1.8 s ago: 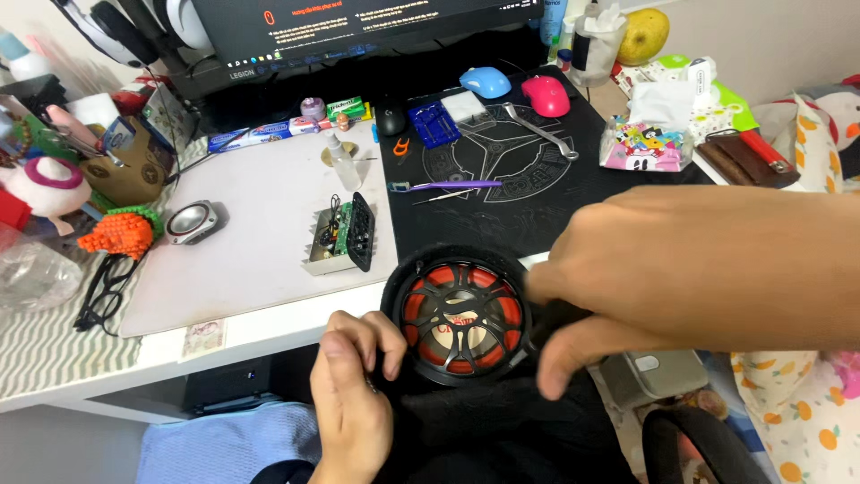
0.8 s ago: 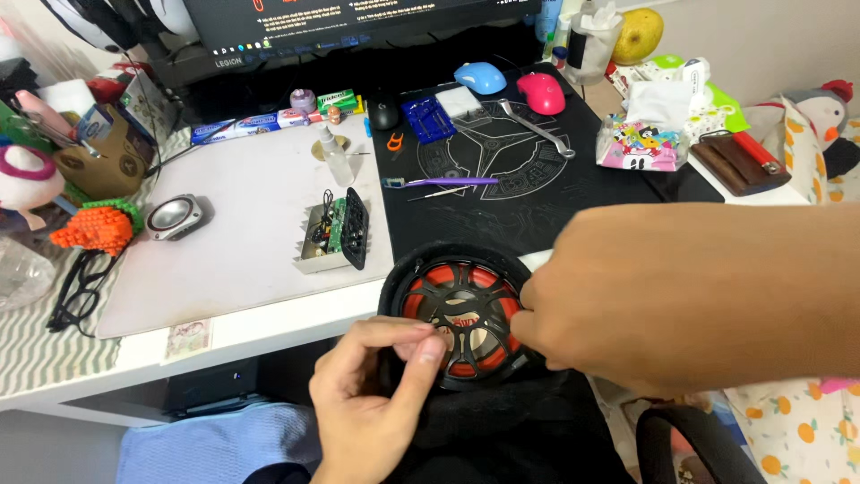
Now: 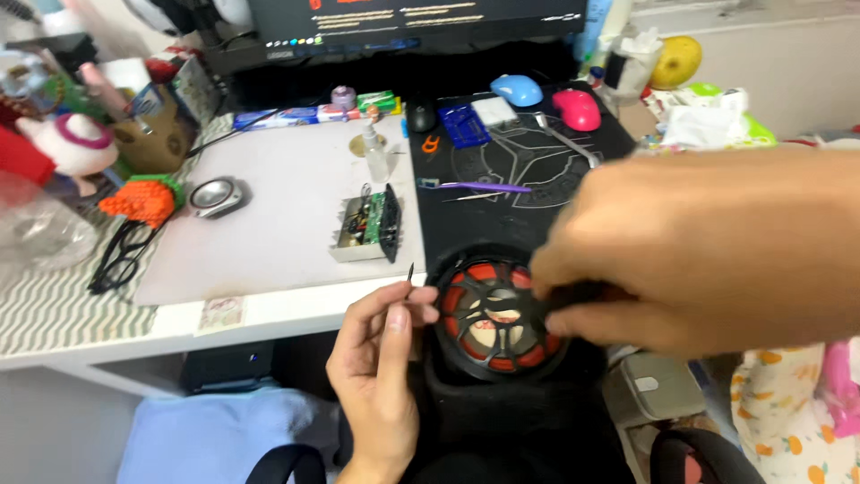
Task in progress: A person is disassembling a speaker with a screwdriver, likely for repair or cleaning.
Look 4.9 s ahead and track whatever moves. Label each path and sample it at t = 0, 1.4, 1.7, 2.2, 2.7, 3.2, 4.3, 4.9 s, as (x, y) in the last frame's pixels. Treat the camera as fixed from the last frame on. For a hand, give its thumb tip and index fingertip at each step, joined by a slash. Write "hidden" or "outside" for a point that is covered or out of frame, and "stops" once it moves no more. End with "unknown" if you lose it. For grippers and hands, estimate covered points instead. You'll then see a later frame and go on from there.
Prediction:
black speaker box with red cone and grille: (500, 320) (500, 320) (500, 320) (500, 320) (500, 320) (476, 348) (449, 403) (456, 406)
black-handled screwdriver: (567, 298) (433, 308) (521, 147) (549, 207) (483, 255) (605, 227) (616, 262) (628, 272)
small black screw: (410, 274) (396, 276) (400, 254) (407, 217) (465, 240) (512, 258) (520, 294) (528, 305)
left hand: (398, 315)/(408, 289) (386, 310)/(394, 266) (408, 277)/(417, 261) (396, 215)/(409, 210) (377, 251)/(414, 241) (433, 325)/(474, 313) (403, 396)/(417, 321) (406, 399)/(425, 319)
right hand: (568, 324)/(611, 307) (418, 300)/(502, 288) (511, 205)/(474, 206) (495, 227)/(485, 221) (450, 239)/(445, 235) (528, 245)/(518, 242) (534, 291)/(528, 285) (543, 298)/(537, 293)

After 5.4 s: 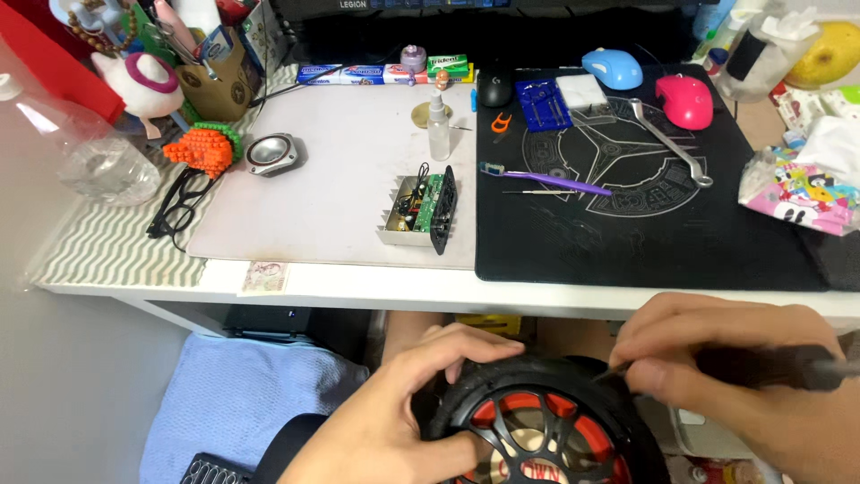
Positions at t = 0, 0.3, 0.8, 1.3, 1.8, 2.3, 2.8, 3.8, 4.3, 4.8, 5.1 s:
black speaker box with red cone and grille: (537, 450) (529, 442) (518, 433) (521, 418) (513, 419) (517, 425) (527, 430) (520, 400) (523, 358) (525, 351) (531, 348)
black-handled screwdriver: (786, 367) (702, 382) (690, 392) hidden hidden hidden hidden (591, 335) (508, 280) (556, 238) (554, 240)
small black screw: (607, 374) (571, 398) (567, 379) (561, 359) (557, 382) (553, 366) (556, 364) hidden hidden hidden hidden
left hand: (479, 444)/(522, 356) (485, 447)/(511, 359) (471, 435)/(479, 349) (459, 420)/(463, 395) (457, 417)/(456, 431) (447, 416)/(447, 409) (464, 423)/(445, 454) (463, 367)/(442, 378) (479, 323)/(451, 332) (482, 291)/(486, 264) (489, 280)/(499, 265)
right hand: (630, 369)/(616, 379) (578, 381)/(569, 391) (567, 359)/(566, 363) (581, 330)/(563, 342) (571, 346)/(555, 361) (559, 364)/(557, 355) (569, 366)/(563, 368) (522, 317)/(524, 320) (515, 303)/(497, 275) (530, 270)/(525, 240) (569, 243)/(556, 229)

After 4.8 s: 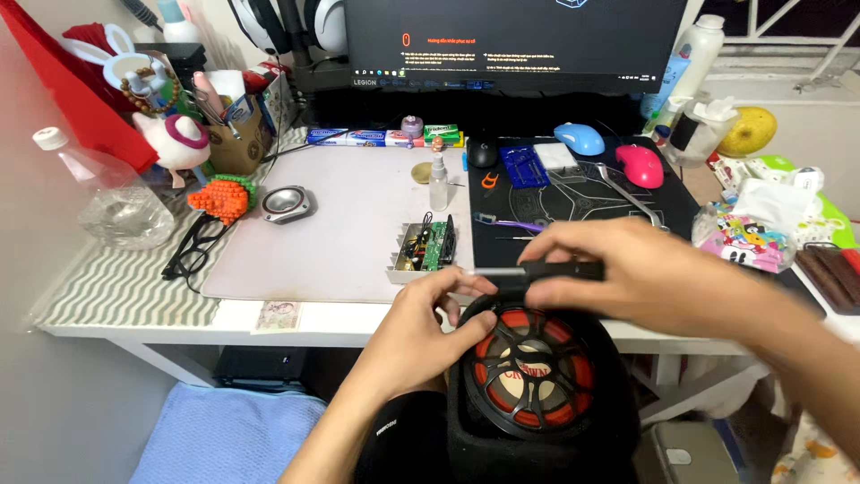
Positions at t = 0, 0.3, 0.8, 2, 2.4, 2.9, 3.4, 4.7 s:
black-handled screwdriver: (551, 272) (552, 271) (537, 274) (514, 283) (523, 280) (517, 243) (526, 247) (559, 273)
left hand: (492, 317)/(494, 295) (496, 308)/(504, 296) (494, 313)/(504, 296) (488, 316)/(507, 290) (478, 298)/(513, 286) (484, 310)/(508, 286) (472, 303)/(490, 289) (495, 306)/(503, 307)
right hand: (533, 297)/(525, 275) (564, 272)/(552, 264) (553, 275)/(552, 271) (573, 274)/(567, 288) (508, 255)/(571, 265) (517, 259)/(513, 261) (521, 256)/(520, 261) (557, 282)/(547, 265)

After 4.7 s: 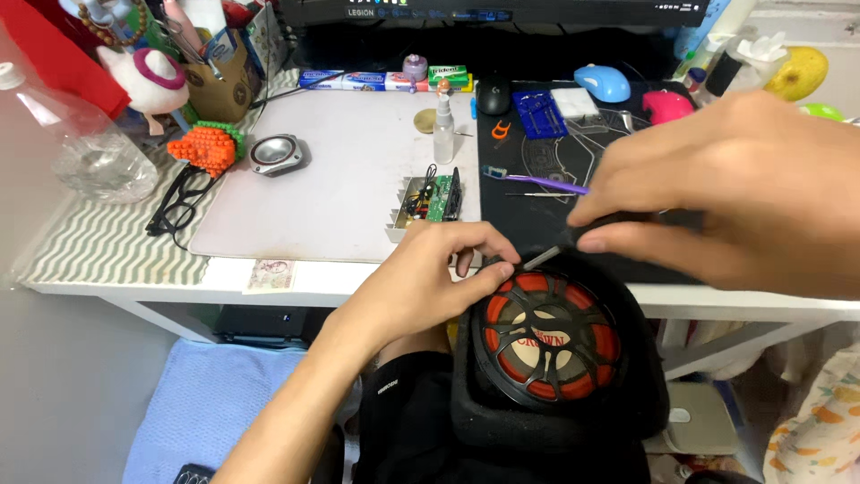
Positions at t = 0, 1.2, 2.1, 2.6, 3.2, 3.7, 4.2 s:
black-handled screwdriver: (591, 234) (739, 244) hidden hidden (733, 223) (678, 214) (649, 220)
left hand: (509, 270)/(518, 271) (556, 260)/(495, 271) (614, 271)/(600, 295) (617, 264)/(615, 288) (619, 299)/(612, 283) (621, 302)/(612, 266) (615, 301)/(608, 296)
right hand: (589, 245)/(576, 224) (737, 248)/(727, 239) unknown

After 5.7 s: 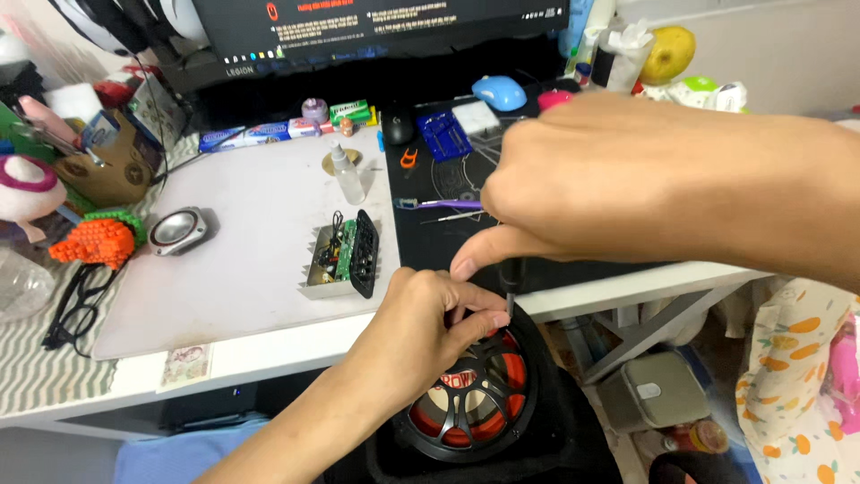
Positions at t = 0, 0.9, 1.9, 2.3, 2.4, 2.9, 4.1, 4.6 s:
black-handled screwdriver: (511, 272) (512, 265) (521, 273) (514, 281) (519, 286) (526, 294) (515, 275) (515, 273)
left hand: (505, 316)/(513, 313) (497, 299)/(499, 306) (485, 298)/(469, 302) (490, 299)/(470, 321) stops
right hand: (473, 269)/(575, 213) (532, 246)/(515, 262) (489, 272)/(541, 257) (488, 268)/(549, 254) (479, 266)/(558, 250) (505, 276)/(563, 261) (521, 277)/(552, 263) (541, 273)/(518, 268)

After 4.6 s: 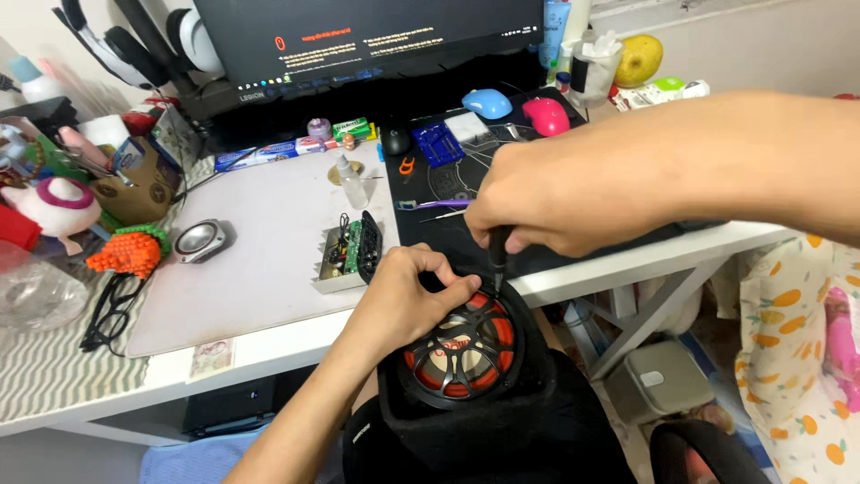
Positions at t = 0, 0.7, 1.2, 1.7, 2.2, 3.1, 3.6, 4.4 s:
black-handled screwdriver: (499, 247) (506, 237) (511, 232) (506, 250) (507, 255) (498, 251) (509, 255) (514, 257)
right hand: (520, 244)/(502, 245) (518, 248)/(504, 242) (501, 265)/(500, 235) (480, 239)/(550, 229) (485, 245)/(532, 237) (479, 255)/(499, 235) (486, 247)/(563, 235) (486, 247)/(560, 244)

